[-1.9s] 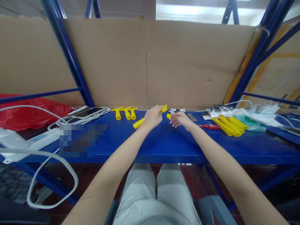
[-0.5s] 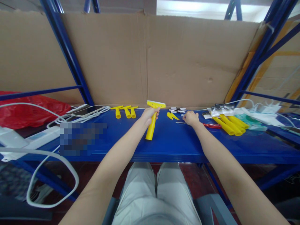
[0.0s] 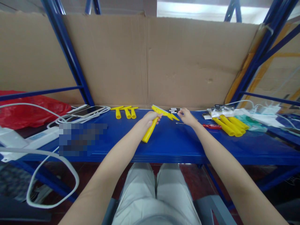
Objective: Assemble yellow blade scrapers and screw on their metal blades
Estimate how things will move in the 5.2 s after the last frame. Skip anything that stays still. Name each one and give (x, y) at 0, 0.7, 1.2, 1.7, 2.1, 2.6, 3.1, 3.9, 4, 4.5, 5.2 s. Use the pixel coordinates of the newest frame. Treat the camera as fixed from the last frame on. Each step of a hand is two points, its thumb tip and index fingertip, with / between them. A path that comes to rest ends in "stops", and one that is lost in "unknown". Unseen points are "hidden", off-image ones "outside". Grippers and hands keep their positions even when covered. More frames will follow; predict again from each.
yellow blade scraper: (154, 122) (156, 124) (153, 119) (155, 118) (155, 118) (155, 118) (156, 118) (156, 118) (155, 119) (150, 117) (145, 116)
left hand: (162, 116)/(161, 115) (165, 118)/(164, 118) (163, 115)/(162, 115) (164, 116)/(162, 116) (164, 116)/(162, 117) (163, 117)/(162, 118) (164, 118)/(163, 118) (164, 117)/(163, 117) (164, 117)/(163, 117) (157, 115)/(156, 114) (152, 116)/(151, 114)
right hand: (178, 113)/(177, 115) (168, 115)/(169, 117) (167, 112)/(169, 115) (167, 112)/(170, 114) (167, 113)/(170, 115) (167, 115)/(169, 117) (167, 115)/(168, 117) (167, 114)/(170, 115) (166, 114)/(169, 115) (182, 109)/(182, 109) (212, 128)/(212, 127)

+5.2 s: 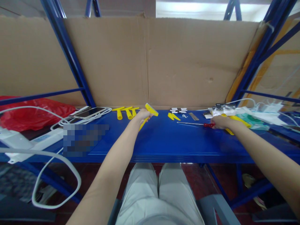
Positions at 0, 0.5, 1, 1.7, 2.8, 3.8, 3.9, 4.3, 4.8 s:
yellow blade scraper: (147, 117) (147, 117) (147, 117) (146, 117) (147, 117) (147, 111) stops
red-handled screwdriver: (201, 124) (180, 125) (177, 124) (178, 119) (178, 120) (175, 120) stops
right hand: (213, 127)/(213, 127) (189, 127)/(189, 125) (183, 124)/(182, 124) (184, 120)/(183, 120) (184, 121)/(183, 121) (178, 122)/(180, 123) (178, 121)/(179, 123) (177, 124)/(179, 123) (177, 124)/(179, 122)

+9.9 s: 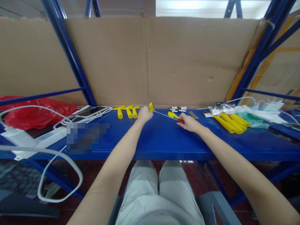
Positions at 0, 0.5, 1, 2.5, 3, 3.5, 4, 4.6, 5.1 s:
yellow blade scraper: (148, 111) (148, 111) (148, 111) (148, 111) (148, 111) (148, 111) (146, 119) (148, 121) (149, 121)
red-handled screwdriver: (174, 119) (174, 118) (175, 119) (174, 120) (174, 119) (175, 119) (176, 119) (180, 121) (182, 122)
left hand: (151, 112)/(150, 111) (151, 112)/(150, 111) (151, 112)/(149, 111) (151, 112)/(150, 111) (151, 111)/(150, 111) (151, 111)/(149, 112) (154, 116)/(153, 115) (154, 121)/(155, 117) (156, 121)/(157, 116)

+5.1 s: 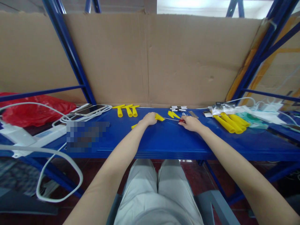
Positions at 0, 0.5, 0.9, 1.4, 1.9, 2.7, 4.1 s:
right hand: (179, 122)/(181, 122) (179, 122)/(180, 122) (180, 121)/(179, 119) (181, 115)/(179, 114) (186, 110)/(184, 111) unknown

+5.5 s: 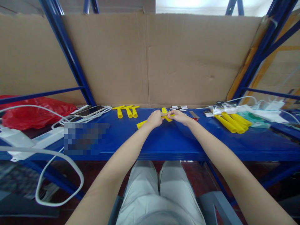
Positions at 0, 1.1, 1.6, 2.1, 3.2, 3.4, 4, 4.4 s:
yellow blade scraper: (155, 119) (155, 118) (155, 118) (159, 115) (159, 113) (159, 114) (161, 121) (162, 122)
left hand: (163, 118)/(167, 114) (162, 117)/(166, 115) (162, 116)/(166, 113) (162, 116)/(166, 108) (161, 114)/(167, 106) (161, 113)/(166, 105) (168, 117)/(168, 107) (169, 118)/(170, 108)
right hand: (169, 118)/(168, 118) (168, 117)/(167, 117) (168, 114)/(170, 111) (169, 114)/(169, 113) (190, 112)/(188, 113) (190, 115)/(187, 115) (187, 116)/(185, 116) (184, 116)/(184, 116)

